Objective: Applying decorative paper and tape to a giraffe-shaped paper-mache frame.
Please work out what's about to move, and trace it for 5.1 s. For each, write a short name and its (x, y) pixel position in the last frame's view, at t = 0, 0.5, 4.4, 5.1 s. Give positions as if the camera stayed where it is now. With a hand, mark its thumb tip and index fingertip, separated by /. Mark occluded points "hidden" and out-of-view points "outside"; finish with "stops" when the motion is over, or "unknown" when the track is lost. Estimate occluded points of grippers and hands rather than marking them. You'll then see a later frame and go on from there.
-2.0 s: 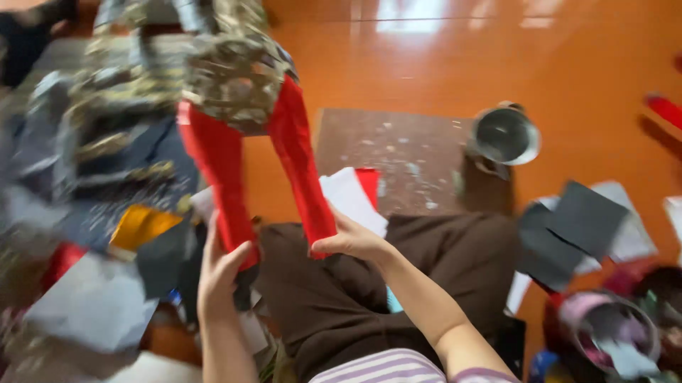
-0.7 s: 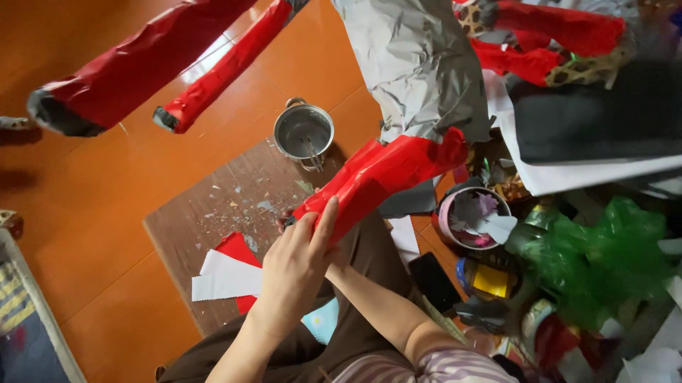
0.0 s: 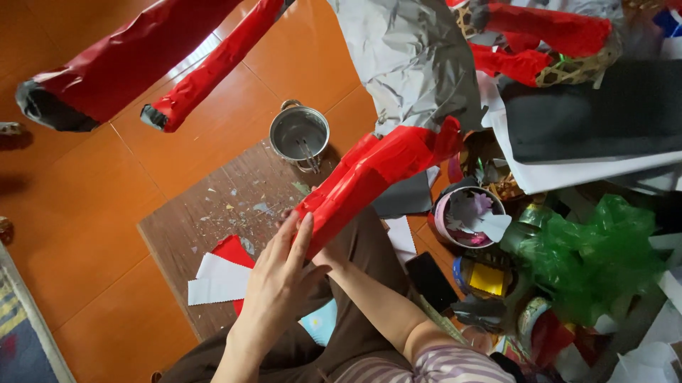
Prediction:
paper-mache animal with red legs and black hooves: (407, 85) (354, 9) (251, 94) (251, 94)
woven giraffe frame partly covered in grey paper: hidden hidden outside (140, 234)
left hand: (321, 270)/(303, 214) (229, 340)/(200, 320) outside (178, 329)/(156, 321)
right hand: (319, 203)/(292, 209) (330, 106)/(325, 109) unknown

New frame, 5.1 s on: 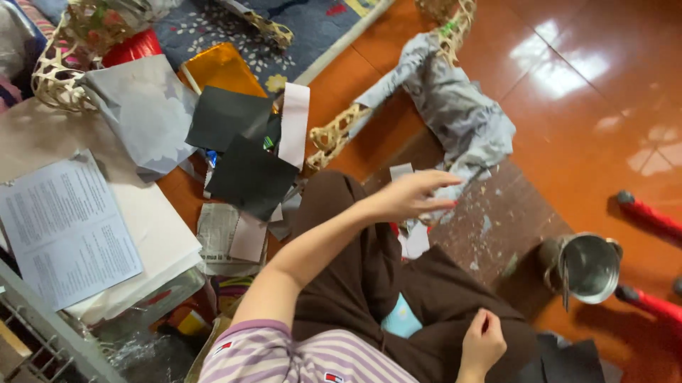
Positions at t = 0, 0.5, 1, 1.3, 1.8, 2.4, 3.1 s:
long white paper strip: (294, 124) (295, 126) (300, 128) (278, 130) (312, 206) (416, 328) outside
left hand: (436, 196)/(449, 177) (285, 97)/(280, 89) (291, 99)/(286, 100) (260, 110)/(259, 108) (288, 209)/(296, 196) (386, 250)/(392, 241) (400, 376)/(423, 345)
right hand: (484, 308)/(482, 310) (479, 309)/(477, 317) (473, 304)/(472, 311) (447, 280)/(447, 280) (323, 234)/(324, 212) outside outside

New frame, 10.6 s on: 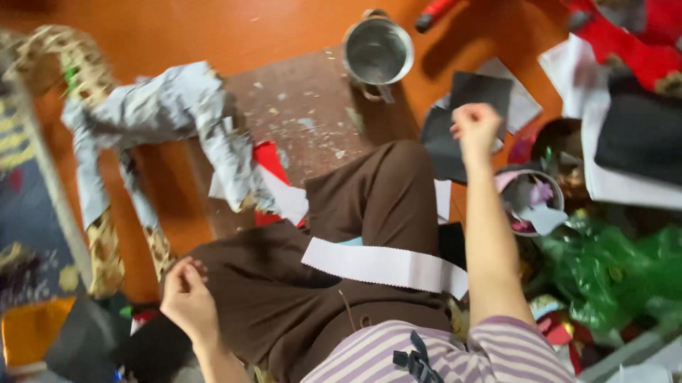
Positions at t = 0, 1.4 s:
left hand: (187, 265)/(190, 259) (219, 261)/(218, 259)

